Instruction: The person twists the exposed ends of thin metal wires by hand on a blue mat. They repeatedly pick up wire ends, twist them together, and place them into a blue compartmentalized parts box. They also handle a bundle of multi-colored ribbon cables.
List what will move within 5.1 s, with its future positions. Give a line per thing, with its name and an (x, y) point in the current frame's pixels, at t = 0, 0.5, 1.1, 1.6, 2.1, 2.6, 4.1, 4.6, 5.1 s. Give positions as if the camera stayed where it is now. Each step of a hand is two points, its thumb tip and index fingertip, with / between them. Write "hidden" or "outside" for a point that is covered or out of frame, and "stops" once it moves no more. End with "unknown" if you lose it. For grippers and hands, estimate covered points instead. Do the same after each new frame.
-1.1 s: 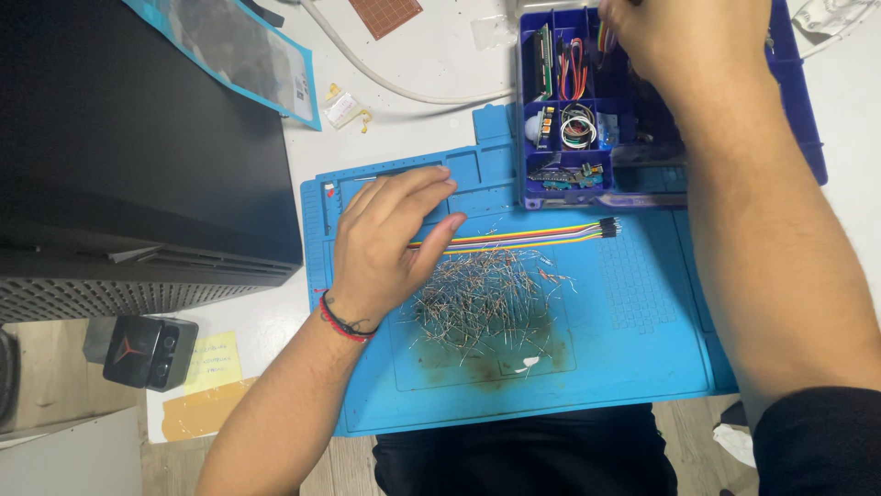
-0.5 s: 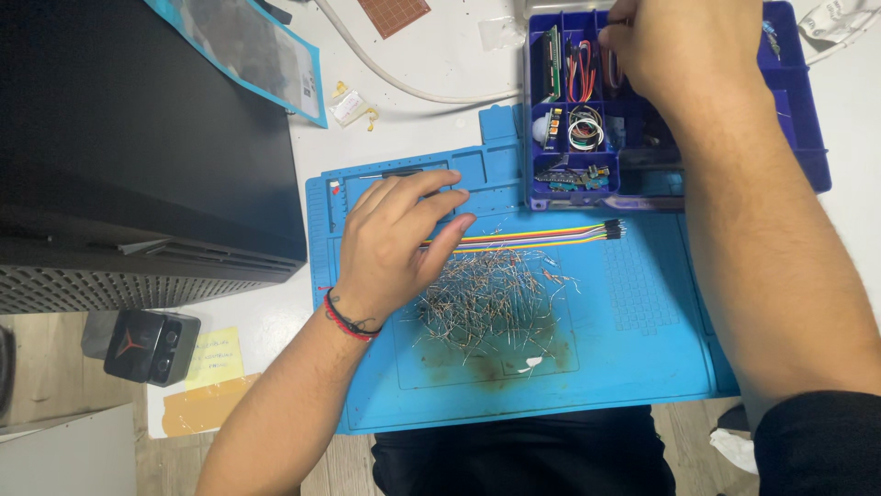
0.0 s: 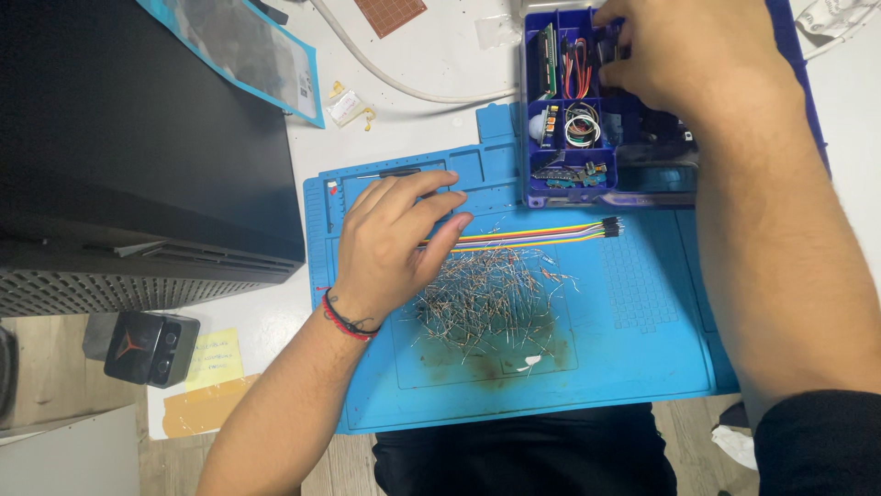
long rainbow ribbon cable: (511, 238) (511, 238) (511, 238) (511, 238) (511, 238) (511, 238) (459, 200) (454, 212) (444, 189)
left hand: (467, 215)/(460, 201) (466, 215)/(460, 209) (465, 214)/(459, 212) (462, 214)/(459, 212) (461, 212)/(458, 213) (455, 240)/(451, 222) (413, 198)/(396, 204) (429, 206)/(416, 200) (412, 207)/(429, 200)
right hand: (608, 81)/(601, 29) (610, 65)/(601, 37) (611, 53)/(603, 41) (606, 56)/(615, 58) (620, 73)/(616, 74) (629, 51)/(643, 36) (512, 241)/(483, 199) (490, 274)/(428, 213) (443, 208)/(429, 190)

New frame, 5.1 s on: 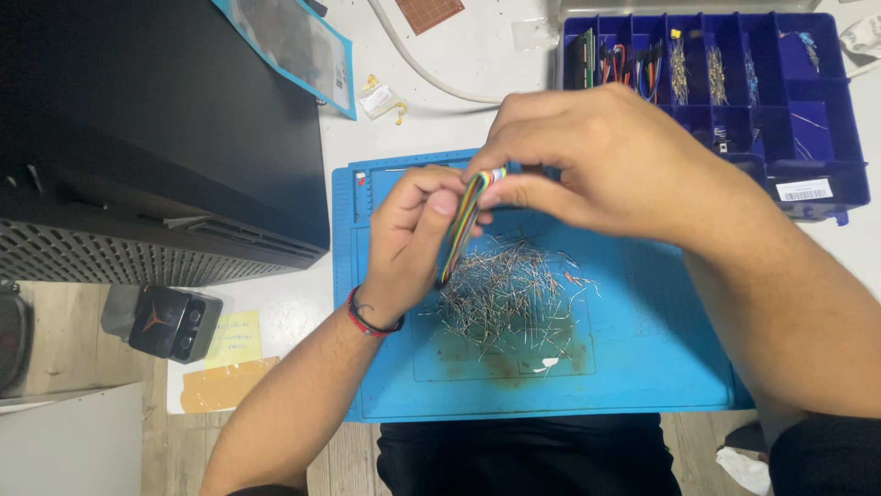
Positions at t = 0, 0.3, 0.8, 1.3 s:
long rainbow ribbon cable: (482, 182) (513, 109) (499, 139) (456, 188)
left hand: (447, 199)/(463, 193) (463, 194)/(498, 182) (495, 223)/(520, 196) (467, 200)/(483, 184)
right hand: (483, 200)/(468, 182) (514, 88)/(514, 86) (501, 99)/(497, 52) (480, 247)/(435, 175)

